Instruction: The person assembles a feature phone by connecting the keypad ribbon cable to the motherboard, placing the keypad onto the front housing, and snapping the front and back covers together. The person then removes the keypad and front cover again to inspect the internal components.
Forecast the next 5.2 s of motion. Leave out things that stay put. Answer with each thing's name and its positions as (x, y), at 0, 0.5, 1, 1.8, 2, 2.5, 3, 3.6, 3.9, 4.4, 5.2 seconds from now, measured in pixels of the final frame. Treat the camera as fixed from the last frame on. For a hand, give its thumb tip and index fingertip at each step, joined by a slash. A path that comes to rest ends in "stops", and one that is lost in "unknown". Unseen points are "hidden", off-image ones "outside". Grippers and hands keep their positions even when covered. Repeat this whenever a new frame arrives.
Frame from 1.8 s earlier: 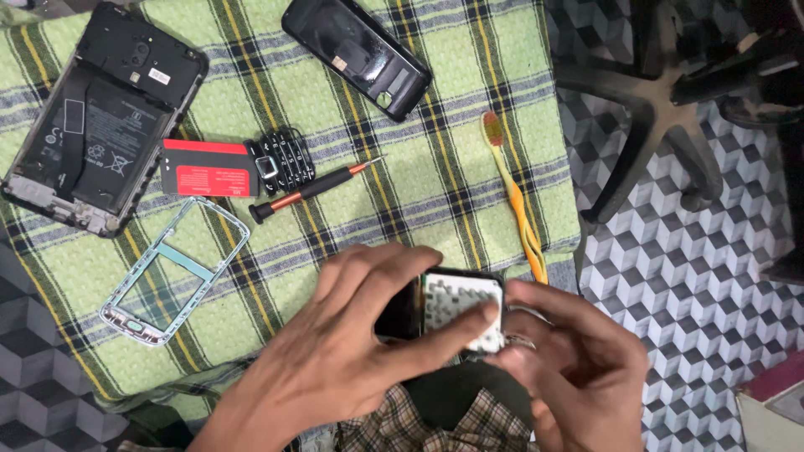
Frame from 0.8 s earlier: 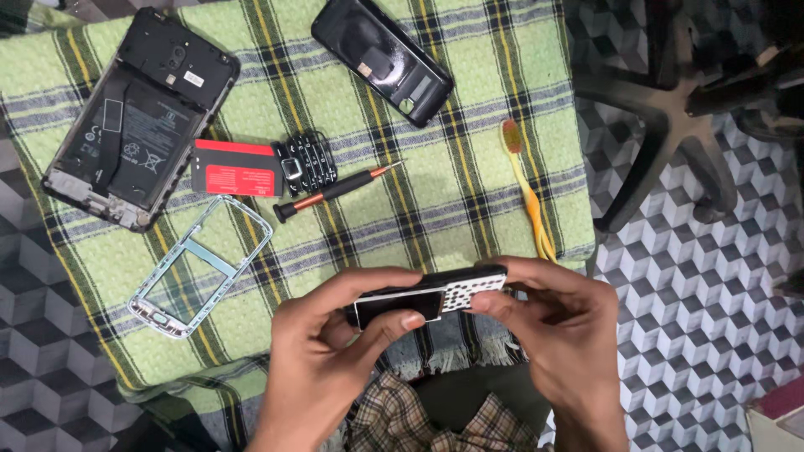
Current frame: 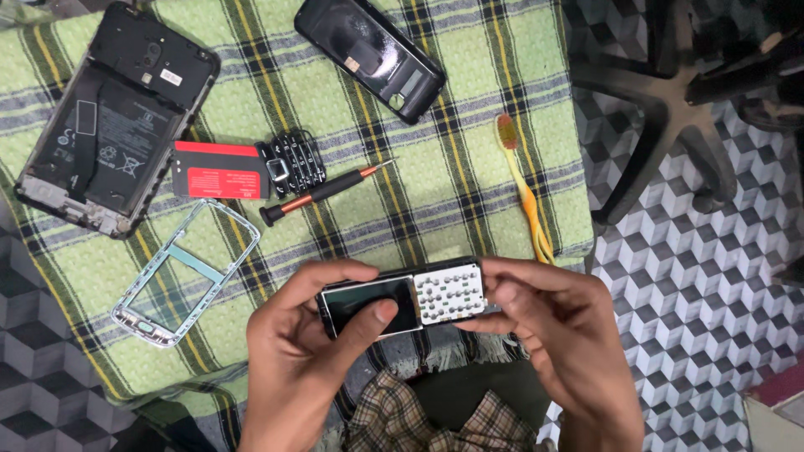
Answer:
feature phone body with screen and keypad board: (402, 301) (401, 308) (394, 310) (391, 309) (390, 310) (398, 348) (393, 351) (393, 338) (399, 329) (425, 292) (465, 332)
left hand: (385, 311)/(372, 277) (385, 318)/(372, 278) (410, 333)/(369, 272) (407, 328)/(365, 280) (410, 330)/(363, 282) (404, 373)/(359, 311) (402, 374)/(354, 316) (368, 351)/(349, 316) (375, 345)/(361, 303) (415, 332)/(384, 260) (444, 363)/(433, 305)
right hand: (512, 289)/(490, 264) (503, 296)/(479, 273) (486, 308)/(477, 266) (489, 308)/(473, 276) (478, 321)/(470, 277) (494, 399)/(500, 347) (493, 398)/(491, 346) (489, 361)/(480, 319) (499, 332)/(489, 306) (507, 285)/(494, 253) (523, 312)/(516, 269)

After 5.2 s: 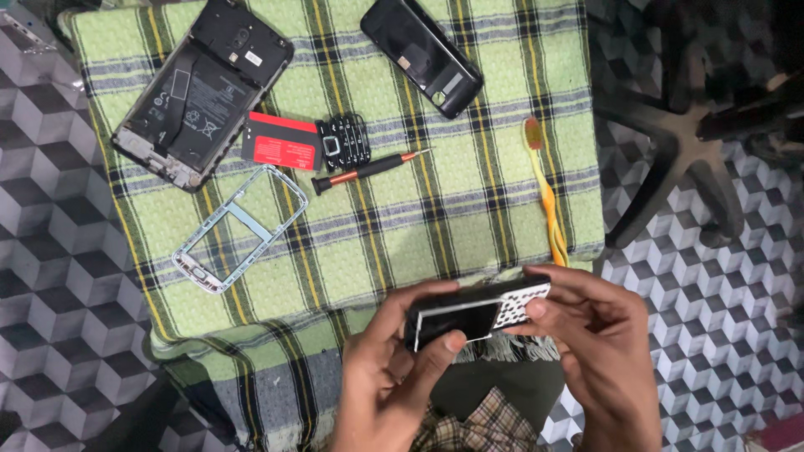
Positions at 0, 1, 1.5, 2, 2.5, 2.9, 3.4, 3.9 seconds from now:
feature phone body with screen and keypad board: (480, 313) (487, 337) (484, 342) (476, 340) (456, 314) (426, 246) (423, 231) (423, 230)
left hand: (460, 335)/(453, 283) (476, 387)/(461, 285) (451, 363)/(443, 274) (441, 353)/(428, 275) (445, 323)/(427, 248) (424, 240)/(413, 179) (419, 221)/(405, 166) (421, 223)/(406, 169)
right hand: (533, 299)/(529, 261) (507, 375)/(500, 307) (469, 401)/(480, 338) (450, 400)/(456, 350) (509, 342)/(509, 309) (466, 294)/(474, 245) (464, 285)/(463, 235) (463, 283)/(463, 231)

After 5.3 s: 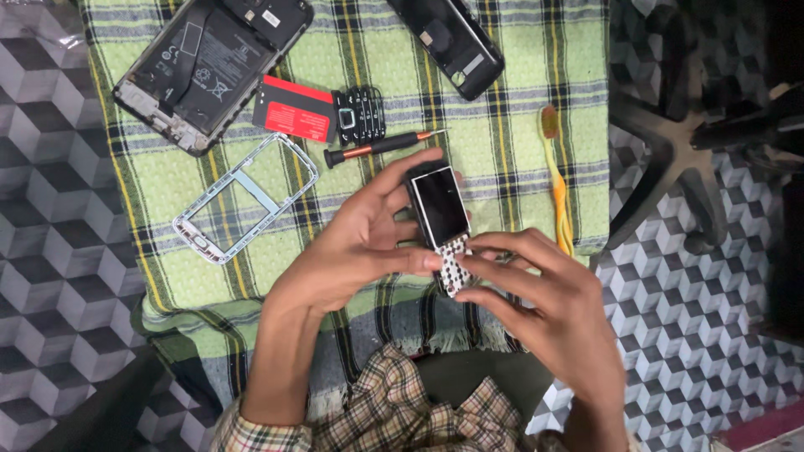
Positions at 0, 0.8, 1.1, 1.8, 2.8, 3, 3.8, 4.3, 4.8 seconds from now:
left hand: (439, 269)/(438, 149) (429, 269)/(437, 152) (430, 264)/(435, 150) (424, 270)/(434, 156) (431, 262)/(422, 149) stops
right hand: (464, 297)/(460, 259) (471, 298)/(475, 280) (465, 295)/(472, 284) (455, 306)/(464, 291) (465, 302)/(473, 275) (473, 299)/(474, 272) (480, 299)/(486, 277) (467, 310)/(474, 295) (460, 307)/(474, 278)

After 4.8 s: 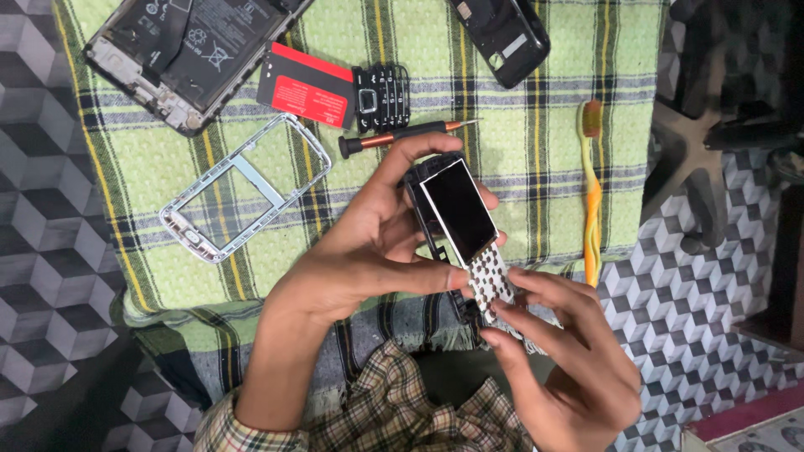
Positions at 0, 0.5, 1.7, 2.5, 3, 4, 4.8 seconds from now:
feature phone body with screen and keypad board: (462, 237) (465, 232) (458, 227) (446, 252) (447, 222) (437, 243) (437, 243)
silver-edged phone front cover frame: (246, 188) (246, 188) (246, 188) (246, 188) (246, 188) (241, 202) (417, 351)
left hand: (453, 284)/(455, 142) (456, 282)/(460, 142) (462, 241)/(463, 135) (428, 246)/(432, 216) (452, 258)/(448, 202) (254, 244)/(158, 150) (415, 398)/(408, 308)
right hand: (485, 328)/(506, 300) (507, 300)/(515, 267) (500, 283)/(510, 246) (500, 243)/(506, 217) (536, 243)/(498, 212) (581, 305)/(584, 285) (450, 393)/(464, 352)

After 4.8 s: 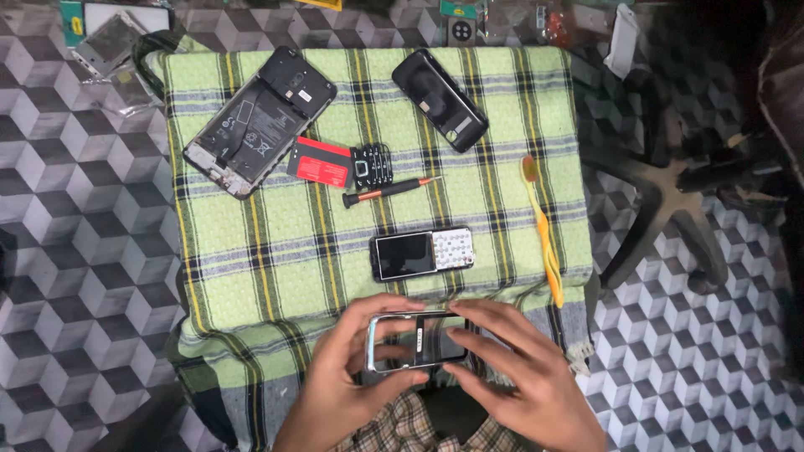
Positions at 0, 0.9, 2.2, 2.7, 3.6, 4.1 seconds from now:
silver-edged phone front cover frame: (418, 340) (286, 253) stops
black phone keypad: (371, 164) (374, 171) (430, 179) (460, 251) (500, 255) (485, 278)
left hand: (420, 376)/(407, 304) (343, 317)/(323, 282) (411, 283)/(411, 254) (417, 281)/(417, 256) (452, 295)/(440, 250) (465, 281)/(467, 243)
right hand: (449, 374)/(452, 333) (370, 214)/(360, 180) (433, 213)/(425, 147) (468, 280)/(461, 220) (535, 255)/(503, 241) (524, 271)/(484, 274)

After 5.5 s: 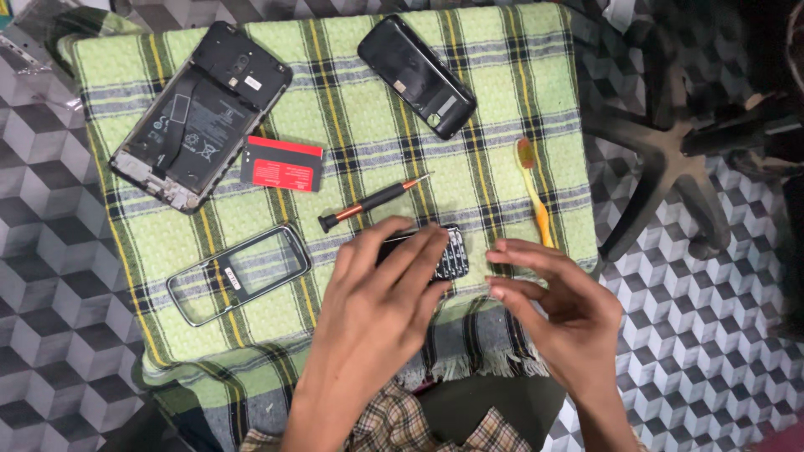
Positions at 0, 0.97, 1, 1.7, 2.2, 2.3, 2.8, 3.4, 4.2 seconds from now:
silver-edged phone front cover frame: (239, 274) (239, 274) (239, 274) (239, 274) (239, 274) (239, 274) (239, 274) (239, 274) (280, 310)
left hand: (444, 288)/(437, 233) (448, 283)/(442, 238) (448, 284)/(442, 238) (439, 285)/(438, 238) (436, 288)/(435, 247) (436, 291)/(434, 245) (401, 297)/(401, 242) (399, 300)/(405, 258) (294, 342)/(211, 255)
right hand: (503, 293)/(510, 251) (496, 283)/(496, 259) (496, 284)/(495, 259) (477, 286)/(479, 250) (480, 284)/(460, 261) (478, 283)/(460, 262) (459, 286)/(460, 260) (461, 281)/(447, 265) (464, 315)/(470, 218)

